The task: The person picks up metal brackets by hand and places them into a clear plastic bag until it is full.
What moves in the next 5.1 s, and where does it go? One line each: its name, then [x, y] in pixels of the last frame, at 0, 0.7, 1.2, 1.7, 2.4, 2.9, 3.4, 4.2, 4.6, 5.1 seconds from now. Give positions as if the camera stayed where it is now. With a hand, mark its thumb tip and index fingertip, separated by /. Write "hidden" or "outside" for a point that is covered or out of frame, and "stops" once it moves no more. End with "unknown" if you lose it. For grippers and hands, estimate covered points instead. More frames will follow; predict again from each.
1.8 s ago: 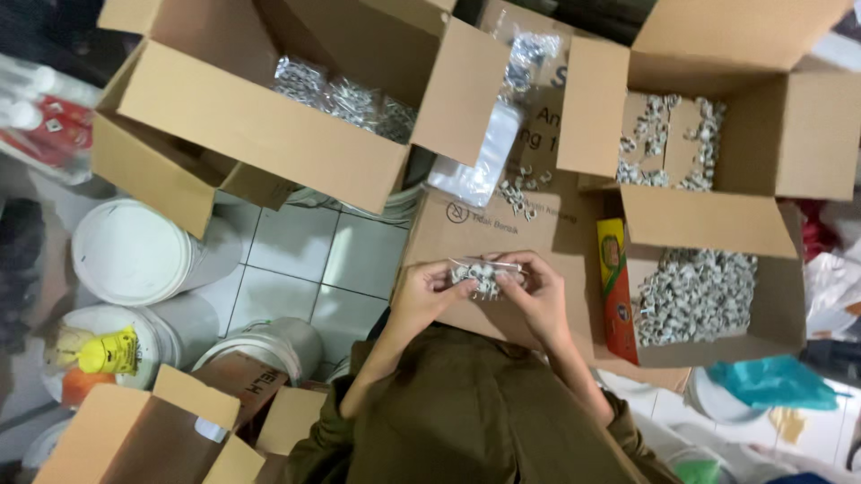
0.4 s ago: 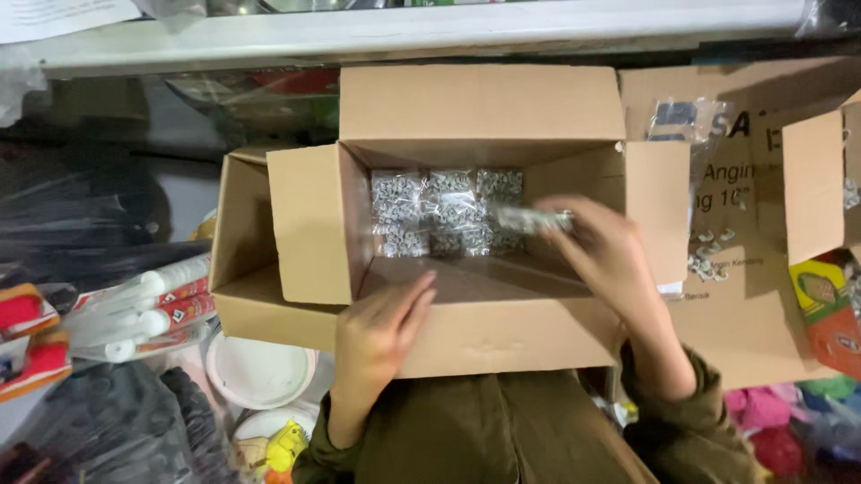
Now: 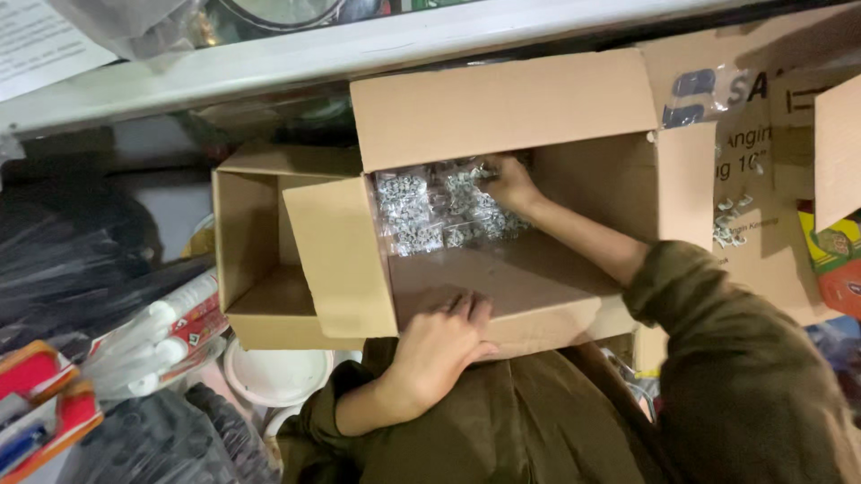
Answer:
sealed clear bag of white clips: [471, 179] [460, 197] stops
pack of empty clear plastic bags: [713, 141] [713, 141] [713, 141] [713, 141] [713, 141] [713, 141] [756, 252] [788, 359] [809, 368] [788, 371]
left hand: [496, 349]/[479, 303] [489, 358]/[481, 306] [497, 351]/[493, 298] [573, 464]/[589, 464] [690, 335]/[703, 316] [710, 257]/[719, 223] [709, 284]/[724, 252] [724, 353]/[714, 311] [743, 364]/[724, 308] [731, 365]/[723, 302]
right hand: [478, 189]/[473, 170] [465, 187]/[476, 178] [608, 197]/[588, 172] [772, 366]/[780, 365] [736, 354]/[736, 342] [738, 274]/[750, 246] [725, 265]/[740, 229] [779, 310]/[782, 294] [747, 291]/[758, 277] [740, 335]/[720, 328]

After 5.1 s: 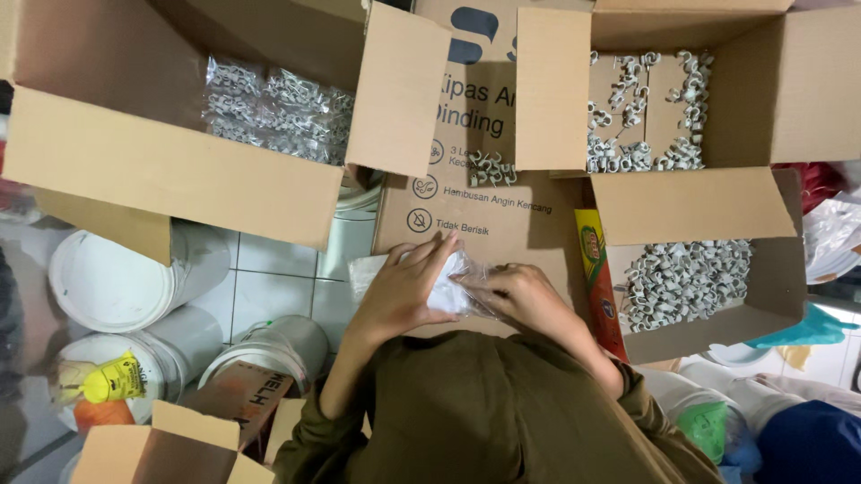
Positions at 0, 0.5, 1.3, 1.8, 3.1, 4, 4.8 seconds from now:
pack of empty clear plastic bags: [437, 282] [429, 277] [402, 252] [431, 177] [458, 138] stops
small open clear plastic bag: hidden [475, 278] [497, 268] [463, 295] [491, 290] [509, 276] [500, 284]
left hand: [456, 321]/[451, 235] [461, 316]/[452, 233] [424, 283]/[374, 217] [450, 181]/[404, 156] [489, 295]/[472, 239] [495, 279]/[498, 274] [489, 276]/[480, 267]
right hand: [481, 298]/[467, 285] [459, 291]/[472, 276] [550, 294]/[552, 290] [502, 299]/[503, 286] [511, 300]/[539, 308] [528, 283]/[541, 256] [522, 296]/[526, 285]

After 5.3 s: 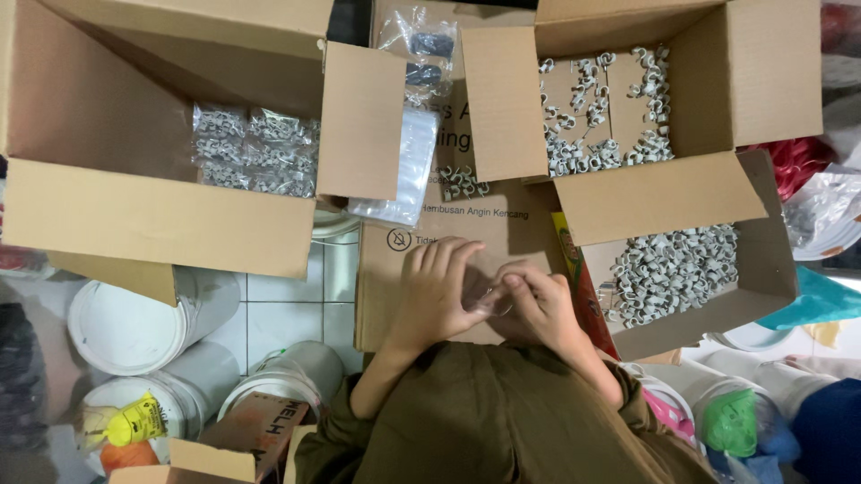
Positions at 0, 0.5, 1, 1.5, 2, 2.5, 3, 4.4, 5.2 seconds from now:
small open clear plastic bag: [486, 296] [479, 283] [454, 276] [458, 273] [464, 280] [464, 278] [462, 276] [452, 270] [390, 340]
small white clip: hidden hidden hidden [499, 216] [477, 292] hidden hidden hidden hidden
left hand: [496, 303]/[475, 242] [488, 291]/[475, 257] [481, 286]/[457, 249] [483, 286]/[459, 243] [487, 299]/[464, 247] [487, 290]/[462, 249] [487, 289]/[463, 247] [479, 277]/[452, 240] [415, 330]/[378, 317]
right hand: [507, 275]/[497, 275] [474, 336]/[462, 300] [493, 200]/[499, 177] [499, 224]/[508, 211] [491, 300]/[487, 280] [488, 210]/[497, 182] [485, 214]/[495, 202] [518, 249]/[518, 245] [437, 268]/[429, 252]

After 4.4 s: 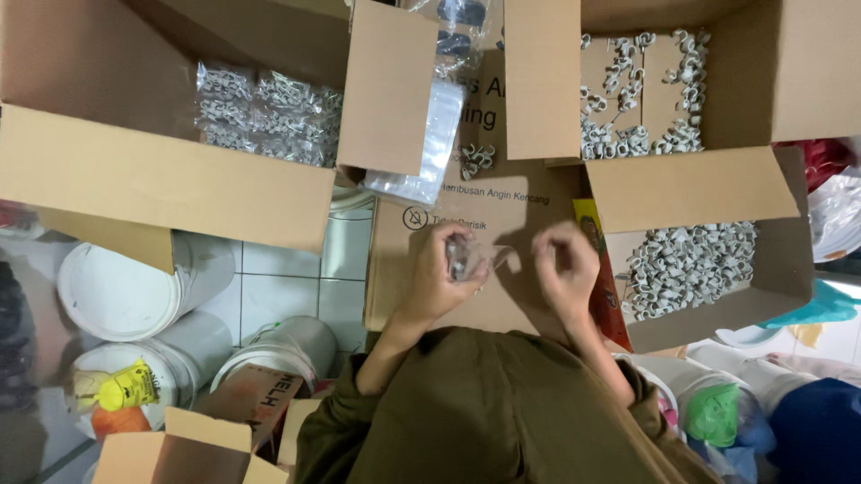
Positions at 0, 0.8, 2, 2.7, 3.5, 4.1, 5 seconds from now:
small open clear plastic bag: [464, 259] [399, 326] [455, 282] [460, 277] stops
small white clip: hidden hidden hidden [493, 192] [472, 268] hidden hidden
small white clip: hidden hidden hidden hidden [487, 183] [483, 175] [504, 234]
left hand: [491, 268]/[466, 229] [426, 318]/[389, 303] [487, 287]/[457, 247] [489, 284]/[465, 247] [482, 290]/[459, 240] [485, 281]/[453, 241] [489, 284]/[463, 242]
right hand: [533, 241]/[534, 236] [449, 257]/[442, 239] [490, 184]/[490, 151] [505, 202]/[507, 186] [496, 290]/[486, 276] [481, 192]/[483, 174] [503, 240]/[505, 227]

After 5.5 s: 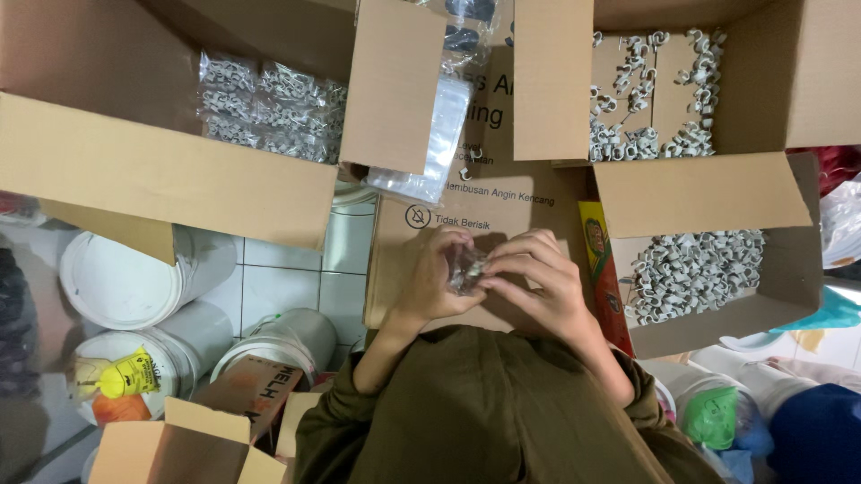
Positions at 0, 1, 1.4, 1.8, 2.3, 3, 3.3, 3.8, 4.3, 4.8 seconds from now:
small open clear plastic bag: [464, 269] [468, 273] [464, 270] [466, 272] [462, 270] [468, 262] [468, 262] [474, 266] [482, 274] [476, 276]
small white clip: [464, 173] [466, 159] [490, 201] [471, 276] hidden hidden hidden hidden hidden hidden
handful of white clips: hidden hidden hidden hidden hidden [600, 127] [597, 136] [674, 76] [630, 241] [531, 200]
left hand: [487, 290]/[464, 237] [496, 283]/[472, 241] [491, 281]/[467, 239] [487, 293]/[465, 238] [489, 282]/[464, 235] [493, 269]/[475, 228] [494, 267]/[477, 226] [499, 273]/[482, 232] [507, 284]/[492, 242] [504, 280]/[484, 243]
right hand: [488, 286]/[493, 267] [469, 164]/[470, 153] [495, 209]/[495, 198] [499, 300]/[484, 280] [575, 272]/[568, 250] [601, 163]/[584, 70] [594, 153]/[567, 110] [650, 90]/[662, 81] [633, 235]/[635, 234] [522, 209]/[530, 195]

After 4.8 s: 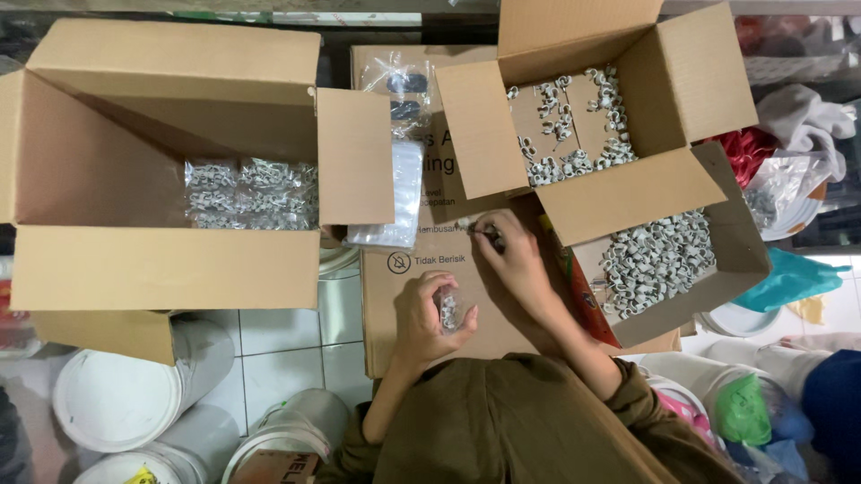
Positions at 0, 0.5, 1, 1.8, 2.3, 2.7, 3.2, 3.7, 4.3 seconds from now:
small white clip: hidden hidden [495, 246] [491, 259] [480, 274] [485, 270] [482, 273] [480, 274] [475, 268]
left hand: [475, 306]/[447, 277] [472, 307]/[445, 276] [471, 306]/[445, 275] [472, 306]/[447, 271] [477, 319]/[475, 271] stops
right hand: [476, 239]/[480, 226] [496, 266]/[496, 228] [500, 254]/[505, 240] [487, 267]/[491, 250] [479, 286]/[476, 260] [482, 285]/[481, 260] [478, 290]/[473, 261] [480, 286]/[478, 265] [487, 273]/[485, 264]

